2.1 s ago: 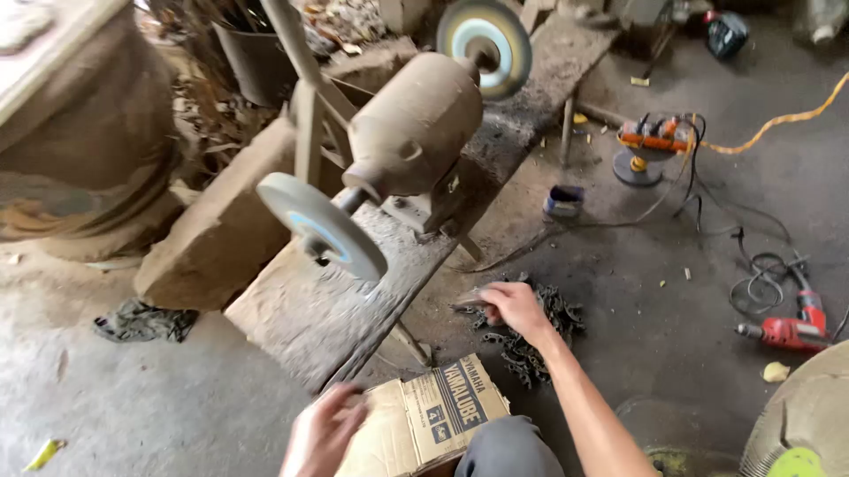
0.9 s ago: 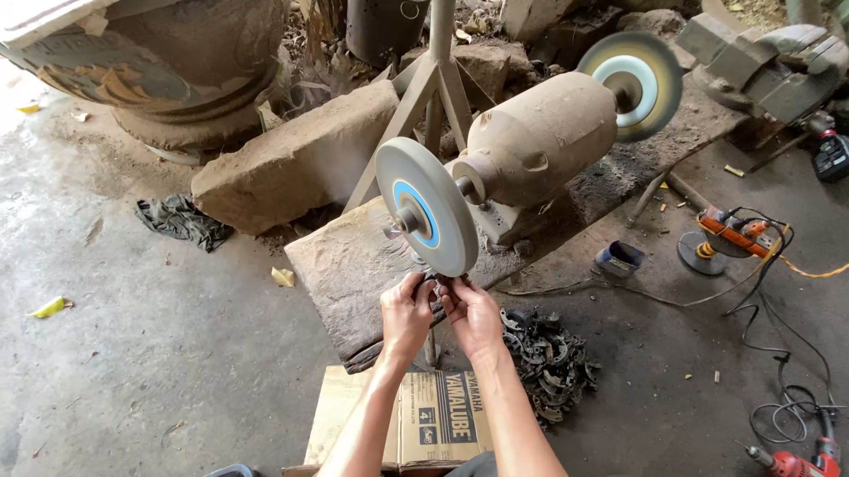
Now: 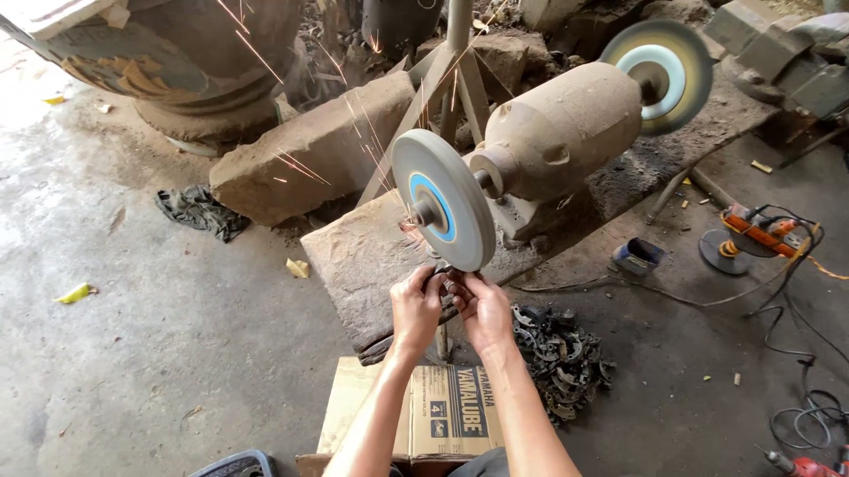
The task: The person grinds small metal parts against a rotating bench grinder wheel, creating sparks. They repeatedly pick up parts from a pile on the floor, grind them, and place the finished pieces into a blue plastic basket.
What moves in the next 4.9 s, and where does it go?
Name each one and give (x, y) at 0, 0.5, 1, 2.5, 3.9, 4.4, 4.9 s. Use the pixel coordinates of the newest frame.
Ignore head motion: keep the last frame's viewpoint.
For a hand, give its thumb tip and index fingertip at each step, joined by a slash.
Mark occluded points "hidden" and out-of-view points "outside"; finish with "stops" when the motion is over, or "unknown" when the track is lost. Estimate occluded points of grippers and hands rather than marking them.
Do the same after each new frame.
curved metal brake shoe: (446, 273) (443, 274) (447, 273) (444, 276) (434, 275) (435, 274) (428, 272)
left hand: (443, 274)/(445, 275) (432, 284)/(437, 280) (447, 280)/(449, 278) (441, 288)/(442, 286) (429, 293)/(432, 290) (427, 297)/(436, 301) (417, 295)/(426, 294)
right hand: (467, 270)/(463, 266) (460, 276)/(460, 272) (472, 272)/(469, 268) (467, 271)/(465, 268) (453, 270)/(454, 268) (448, 271)/(446, 273) (440, 269)/(437, 271)

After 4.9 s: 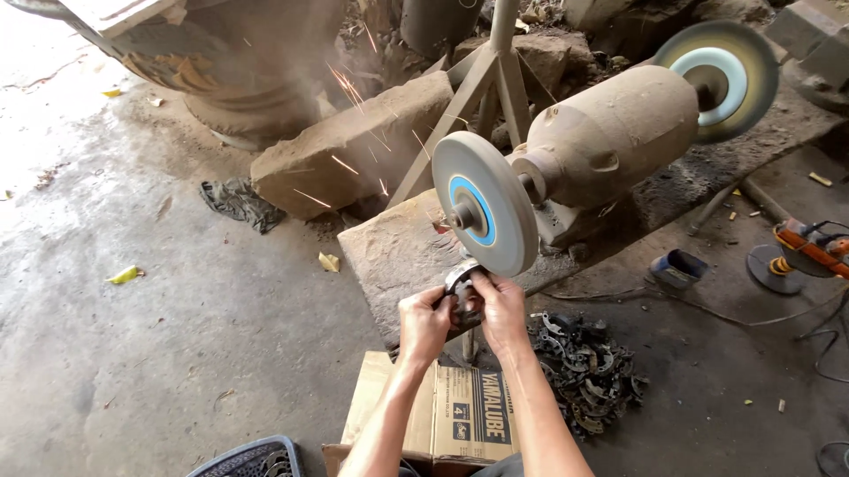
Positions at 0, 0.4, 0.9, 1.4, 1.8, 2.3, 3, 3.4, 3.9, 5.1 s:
left hand: (449, 297)/(458, 297) (455, 300)/(464, 299) (456, 297)/(466, 297) (453, 294)/(460, 290) (458, 289)/(458, 283) (473, 285)/(475, 283) (440, 287)/(441, 284) (464, 292)/(466, 286) (449, 292)/(452, 287) (447, 297)/(453, 290)
right hand: (472, 272)/(469, 274) (481, 275)/(482, 279) (481, 272)/(482, 274) (480, 273)/(479, 274) (480, 273)/(481, 272) (495, 275)/(494, 272) (467, 274)/(467, 270) (488, 275)/(487, 273) (475, 269)/(472, 267) (476, 273)/(476, 274)

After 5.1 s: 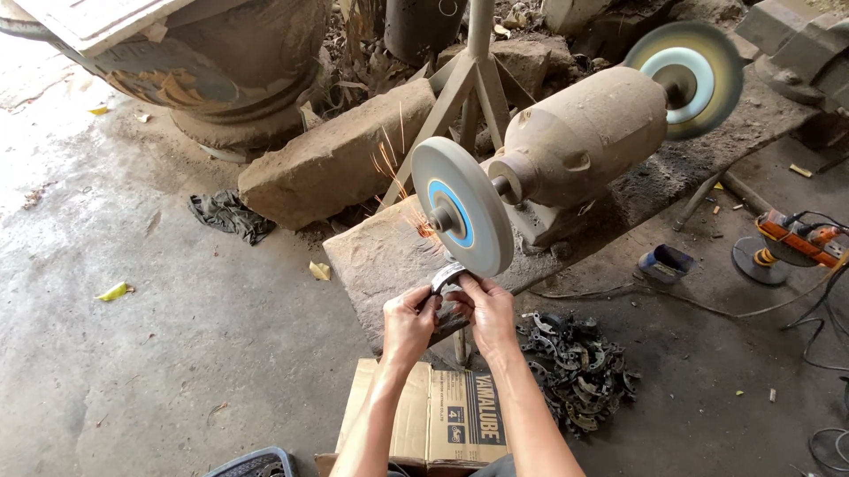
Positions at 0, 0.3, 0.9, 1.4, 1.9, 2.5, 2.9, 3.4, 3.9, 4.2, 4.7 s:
curved metal brake shoe: (447, 276) (444, 275) (439, 279) (445, 274) (443, 274) (463, 277) (450, 279) (482, 279) (455, 278) (448, 283) (468, 277)
left hand: (434, 299)/(440, 292) (432, 298)/(437, 294) (424, 302)/(427, 292) (436, 296)/(439, 294) (433, 298)/(436, 295) (456, 289)/(459, 285) (435, 294)/(436, 287) (471, 284)/(475, 283) (449, 302)/(453, 298) (438, 306)/(439, 298) (458, 284)/(465, 275)
right hand: (462, 275)/(462, 275) (458, 275)/(456, 271) (450, 281)/(449, 275) (458, 274)/(458, 271) (457, 275)/(457, 274) (483, 277)/(481, 275) (461, 283)/(462, 283) (502, 283)/(500, 286) (473, 276)/(474, 276) (461, 283)/(460, 278) (492, 278)/(490, 275)

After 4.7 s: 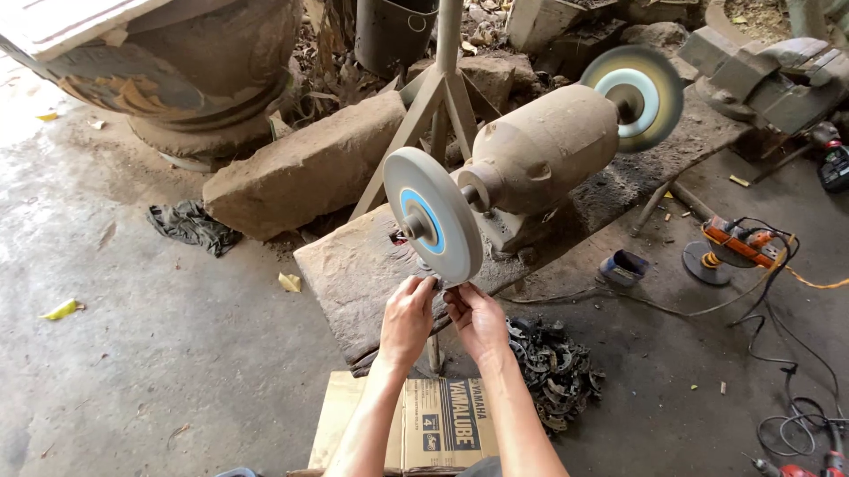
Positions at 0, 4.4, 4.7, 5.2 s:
curved metal brake shoe with brownish lining: hidden (535, 368) (480, 331) (447, 281)
left hand: (431, 291)/(437, 282) (310, 406)/(321, 382) (461, 366)/(457, 337) (436, 292)/(440, 288)
right hand: (463, 285)/(462, 282) (553, 365)/(545, 373) (499, 308)/(503, 334) (466, 280)/(463, 280)

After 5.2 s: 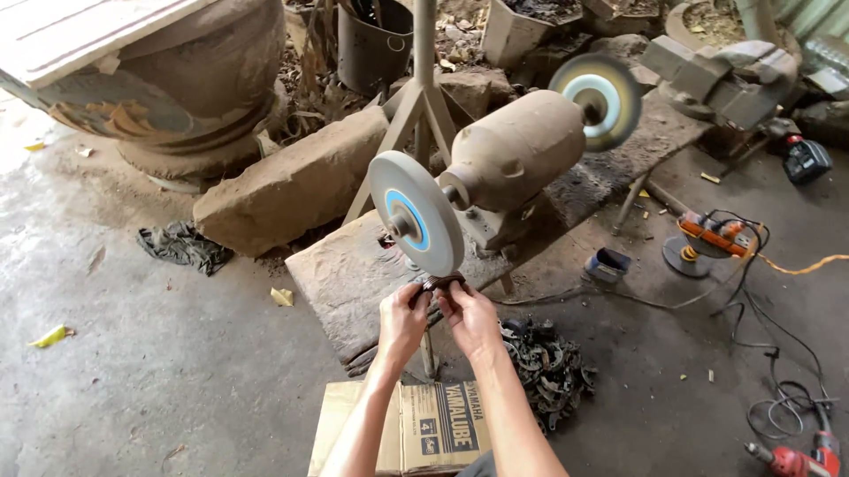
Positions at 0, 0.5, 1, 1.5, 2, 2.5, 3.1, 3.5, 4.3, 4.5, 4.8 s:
curved metal brake shoe with brownish lining: (436, 284) (425, 280) (432, 280) (423, 280) (431, 278) (426, 280) stops
left hand: (426, 294)/(430, 289) (421, 284)/(424, 282) (426, 280)/(430, 279) (418, 285)/(423, 286) (427, 279)/(432, 279) (423, 286)/(424, 285) (419, 285)/(422, 283) (409, 300)/(411, 297) (411, 299)/(416, 297) (416, 294)/(419, 289) (417, 296)/(418, 289)
right hand: (455, 281)/(453, 282) (454, 272)/(444, 276) (459, 272)/(449, 276) (449, 271)/(441, 276) (460, 270)/(451, 274) (453, 271)/(446, 273) (453, 270)/(445, 273) (438, 279)/(434, 280) (437, 272)/(432, 273) stops

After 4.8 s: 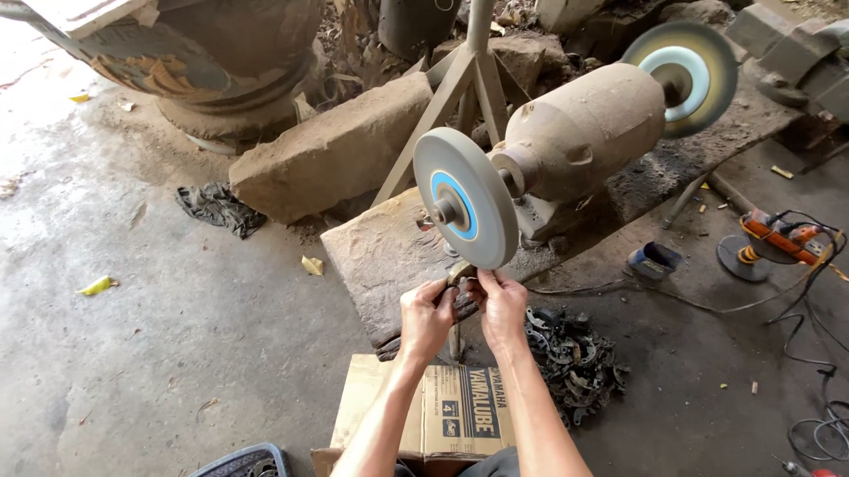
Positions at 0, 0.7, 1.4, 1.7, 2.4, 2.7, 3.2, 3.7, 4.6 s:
left hand: (455, 290)/(456, 283) (448, 303)/(450, 294) (448, 299)/(453, 294) (444, 300)/(451, 296) (439, 297)/(444, 293) (443, 295)/(448, 292) (437, 294)/(440, 285) (441, 291)/(445, 288) (442, 283)/(442, 280)
right hand: (482, 265)/(475, 267) (474, 271)/(469, 272) (471, 266)/(467, 271) stops

